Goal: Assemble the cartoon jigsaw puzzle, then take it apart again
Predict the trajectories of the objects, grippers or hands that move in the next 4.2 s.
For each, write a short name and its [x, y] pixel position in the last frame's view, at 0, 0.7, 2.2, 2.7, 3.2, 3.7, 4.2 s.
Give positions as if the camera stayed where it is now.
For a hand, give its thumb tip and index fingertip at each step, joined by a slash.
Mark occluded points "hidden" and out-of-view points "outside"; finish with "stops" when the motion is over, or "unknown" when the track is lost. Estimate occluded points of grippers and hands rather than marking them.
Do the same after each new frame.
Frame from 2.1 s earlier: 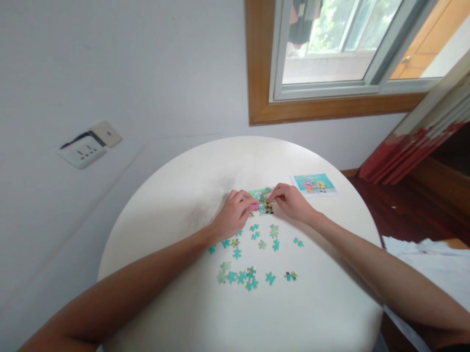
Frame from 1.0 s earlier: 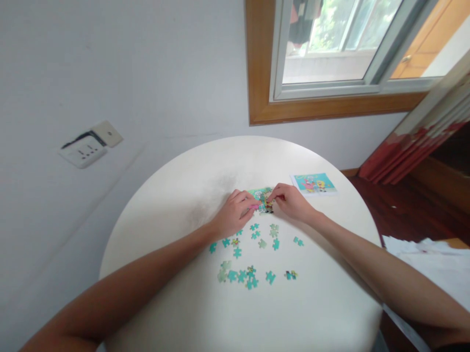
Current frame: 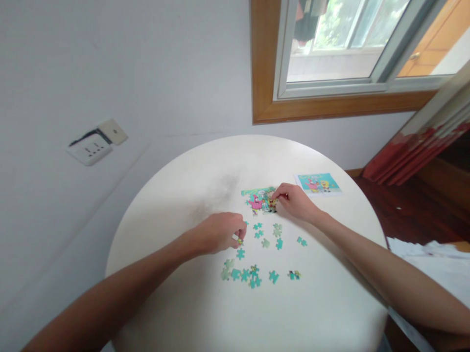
yellow-green jigsaw piece: [240, 242] [259, 208] stops
left hand: [236, 244]/[239, 241] [260, 208]/[262, 207] [254, 206]/[260, 208] [253, 207]/[258, 209] [245, 205]/[261, 210] [243, 206]/[261, 209] [245, 207]/[264, 212]
right hand: [282, 197]/[271, 201] [280, 198]/[270, 201] [266, 212]/[258, 212] [260, 214]/[257, 211] [274, 204]/[260, 207] [277, 205]/[261, 209] [284, 195]/[271, 198]

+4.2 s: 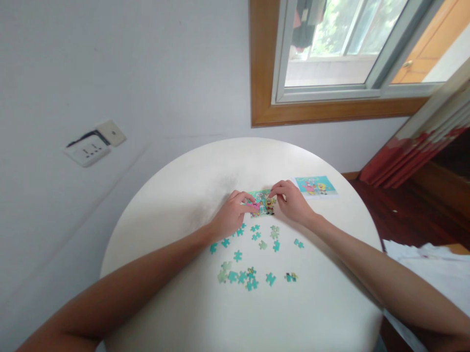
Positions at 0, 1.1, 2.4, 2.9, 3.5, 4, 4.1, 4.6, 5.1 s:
teal jigsaw piece with black and yellow marks: [291, 277] [291, 277] [291, 277] [291, 277] [291, 277] [291, 277] [291, 277] [285, 253] [279, 232]
left hand: [243, 209]/[262, 214] [259, 221]/[271, 215] [269, 250]/[279, 254] [254, 226]/[257, 232] [243, 220]/[240, 223] [242, 219]/[240, 222] [241, 208]/[239, 213] stops
right hand: [281, 197]/[268, 200] [282, 198]/[278, 199] [282, 197]/[279, 201] [282, 197]/[278, 202] [282, 197]/[279, 201] [280, 200]/[277, 204] [281, 221]/[277, 225] [294, 278]/[289, 286] [294, 279]/[290, 289]

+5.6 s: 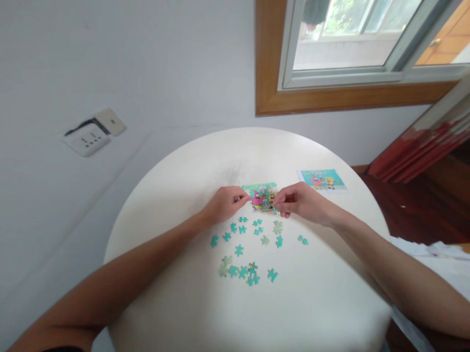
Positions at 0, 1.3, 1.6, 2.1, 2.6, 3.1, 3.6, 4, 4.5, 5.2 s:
teal jigsaw piece with black and yellow marks: [277, 206] [281, 199] [279, 195] [282, 190] [284, 191] [280, 195] [282, 195] [279, 196] [278, 196] [281, 194]
left hand: [250, 198]/[249, 203] [256, 206]/[263, 205] [256, 205]/[265, 204] [254, 203]/[263, 204] [257, 208]/[265, 201] stops
right hand: [275, 209]/[276, 211] [283, 202]/[283, 204] [282, 198]/[280, 198] [285, 191]/[282, 191] [288, 191]/[285, 192] [285, 196]/[284, 199] [287, 194]/[282, 195] [282, 194]/[278, 197] [280, 195]/[278, 196] [285, 189]/[282, 194]

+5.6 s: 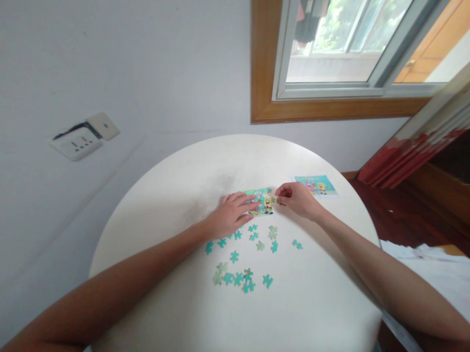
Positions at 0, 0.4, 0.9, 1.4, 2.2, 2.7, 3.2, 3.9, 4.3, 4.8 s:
left hand: [253, 216]/[260, 207] [253, 216]/[260, 207] [252, 216]/[260, 207] [253, 216]/[261, 207] [253, 216]/[260, 207] [253, 216]/[260, 207] [252, 214]/[259, 205] [251, 214]/[257, 204] [249, 208]/[254, 200] [241, 196]/[246, 196]
right hand: [279, 199]/[276, 199] [278, 196]/[275, 197] [275, 203]/[274, 206] [275, 203]/[274, 206] [285, 197]/[274, 199] [285, 198]/[274, 200] [283, 198]/[274, 198] [278, 204]/[275, 206] [277, 203]/[274, 205] [259, 221]/[255, 226]

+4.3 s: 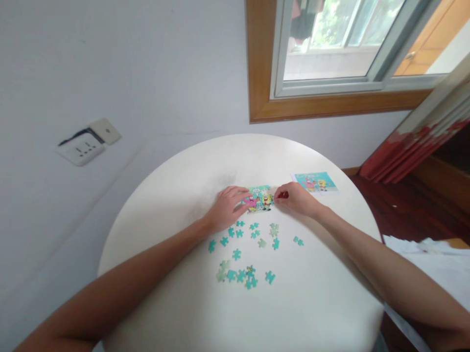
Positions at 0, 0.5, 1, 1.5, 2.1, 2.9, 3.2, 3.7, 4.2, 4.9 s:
plain teal jigsaw piece: [240, 223] [240, 223] [240, 223] [240, 223] [238, 225] [245, 214] [240, 222] stops
left hand: [248, 207]/[253, 199] [241, 195]/[245, 195] [241, 196]/[245, 197] [239, 223]/[240, 223] [235, 227]/[237, 225] [245, 216]/[247, 213] [241, 222]/[243, 221] [249, 257]/[251, 260] [252, 264]/[251, 278] [252, 257]/[257, 264]
right hand: [277, 201]/[274, 203] [258, 220]/[255, 225] [260, 216]/[255, 220] [267, 205]/[263, 208] [276, 192]/[274, 195] [273, 196]/[271, 200] stops

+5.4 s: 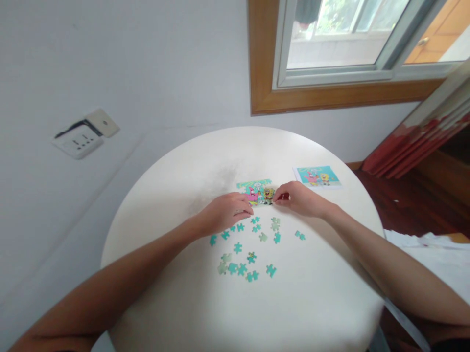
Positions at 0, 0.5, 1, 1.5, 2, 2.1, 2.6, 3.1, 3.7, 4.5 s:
teal jigsaw piece with brown and yellow patch: [252, 257] [252, 258] [249, 258] [255, 209] [255, 209] [255, 207] [257, 207] [281, 182] [276, 193] [275, 195]
left hand: [251, 215]/[254, 219] [251, 263]/[253, 256] [248, 258]/[250, 259] [255, 211]/[255, 207] [256, 207]/[257, 200] [255, 206]/[257, 199] [254, 205]/[256, 205] [249, 196]/[255, 197] stops
right hand: [279, 201]/[275, 206] [279, 195]/[280, 202] [281, 190]/[281, 197] [274, 194]/[270, 197] [258, 212]/[256, 207] [259, 212]/[256, 206] [259, 210]/[259, 210] [283, 181]/[282, 180] [280, 192]/[280, 195] [280, 193]/[279, 195]

